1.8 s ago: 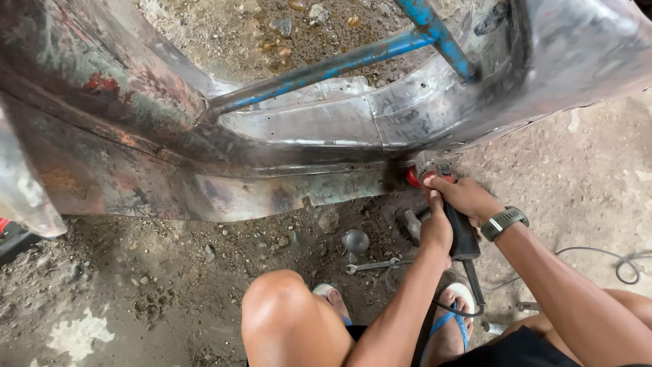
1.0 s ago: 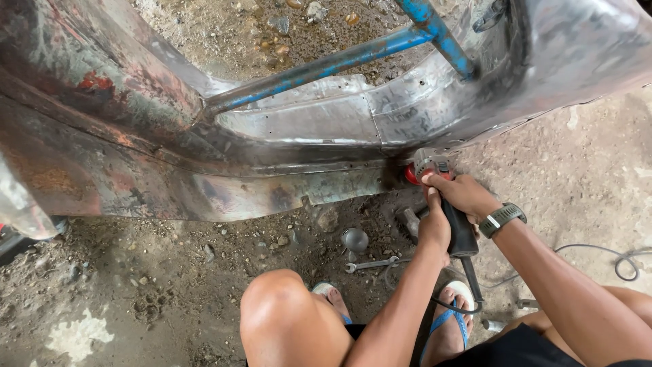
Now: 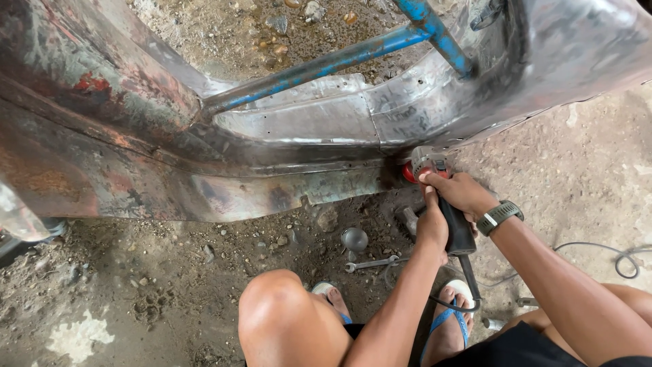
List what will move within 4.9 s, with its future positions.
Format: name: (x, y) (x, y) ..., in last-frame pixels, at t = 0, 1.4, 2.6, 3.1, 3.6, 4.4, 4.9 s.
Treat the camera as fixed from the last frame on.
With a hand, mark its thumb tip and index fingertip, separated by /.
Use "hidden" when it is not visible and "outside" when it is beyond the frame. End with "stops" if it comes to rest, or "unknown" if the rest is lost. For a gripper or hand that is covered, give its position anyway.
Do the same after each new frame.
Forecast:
red and black angle grinder: (446, 203) (443, 203) (488, 221) (459, 212) (448, 206) stops
left hand: (429, 185)/(467, 213) (432, 176)/(463, 211) (476, 199)/(497, 240) (449, 183)/(477, 222) (441, 179)/(471, 213) (439, 184)/(467, 214) (436, 184)/(465, 214)
right hand: (430, 178)/(441, 201) (422, 177)/(434, 201) (474, 192)/(478, 208) (441, 186)/(448, 204) (430, 181)/(439, 202) (425, 185)/(436, 203) (424, 185)/(436, 202)

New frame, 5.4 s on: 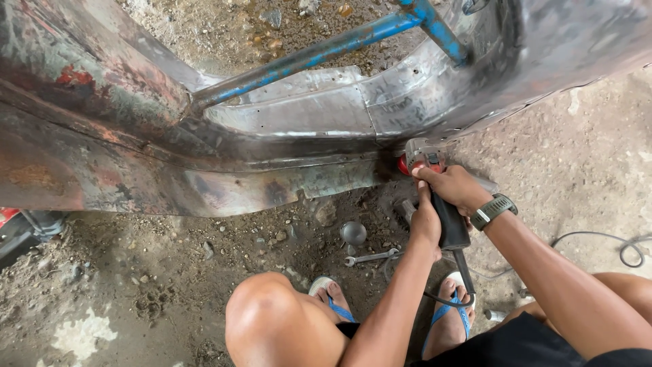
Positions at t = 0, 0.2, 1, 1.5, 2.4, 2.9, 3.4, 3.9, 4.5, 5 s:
red and black angle grinder: (439, 197) (439, 197) (439, 197) (437, 196) (435, 196) (434, 196) (436, 196) (438, 196) (434, 195) (465, 208)
left hand: (428, 178)/(464, 205) (430, 175)/(461, 205) (425, 178)/(460, 206) (427, 174)/(462, 202) (426, 171)/(458, 201) (423, 171)/(456, 202) (429, 170)/(460, 200) (430, 169)/(462, 201) (427, 167)/(457, 201) (459, 181)/(485, 221)
right hand: (420, 176)/(433, 195) (420, 176)/(432, 193) (420, 174)/(432, 191) (420, 172)/(431, 192) (416, 172)/(429, 191) (415, 170)/(428, 190) (418, 172)/(428, 192) (418, 174)/(431, 193) (414, 175)/(427, 191) (445, 179)/(450, 195)

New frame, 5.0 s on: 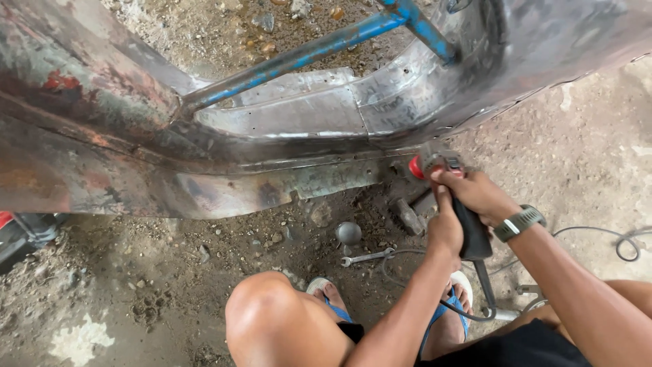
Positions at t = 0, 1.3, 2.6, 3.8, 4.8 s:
red and black angle grinder: (458, 205) (470, 197) (458, 187) stops
left hand: (452, 178)/(479, 217) (456, 171)/(489, 204) (446, 157)/(477, 191) (444, 159)/(471, 189) (450, 160)/(478, 194)
right hand: (439, 176)/(444, 192) (447, 172)/(456, 187) (436, 162)/(449, 181) (432, 165)/(444, 184) (435, 168)/(447, 185)

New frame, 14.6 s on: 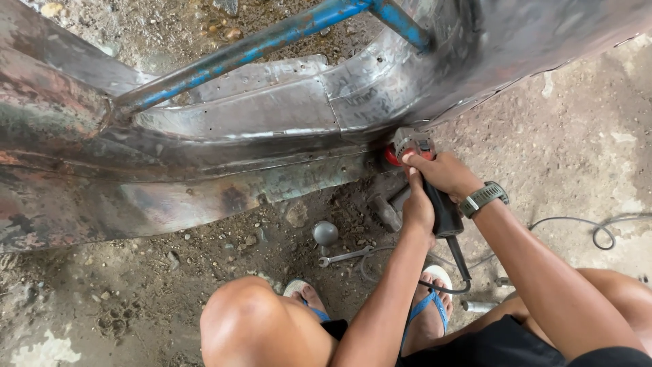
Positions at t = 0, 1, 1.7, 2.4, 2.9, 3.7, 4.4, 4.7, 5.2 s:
red and black angle grinder: (431, 187) (435, 189) (436, 189) (441, 189) (444, 190) (446, 192) (442, 193) stops
left hand: (417, 163)/(445, 196) (418, 165)/(446, 199) (419, 166)/(449, 198) (426, 166)/(452, 200) (431, 167)/(461, 200) (433, 168)/(461, 197) (429, 170)/(457, 197) (425, 172)/(455, 198) (425, 176)/(454, 201)
right hand: (404, 164)/(421, 178) (411, 166)/(424, 183) (410, 166)/(424, 182) (416, 165)/(431, 180) (417, 168)/(433, 184) (422, 169)/(434, 184) (419, 170)/(432, 185) (418, 170)/(428, 184) (416, 172)/(425, 186)

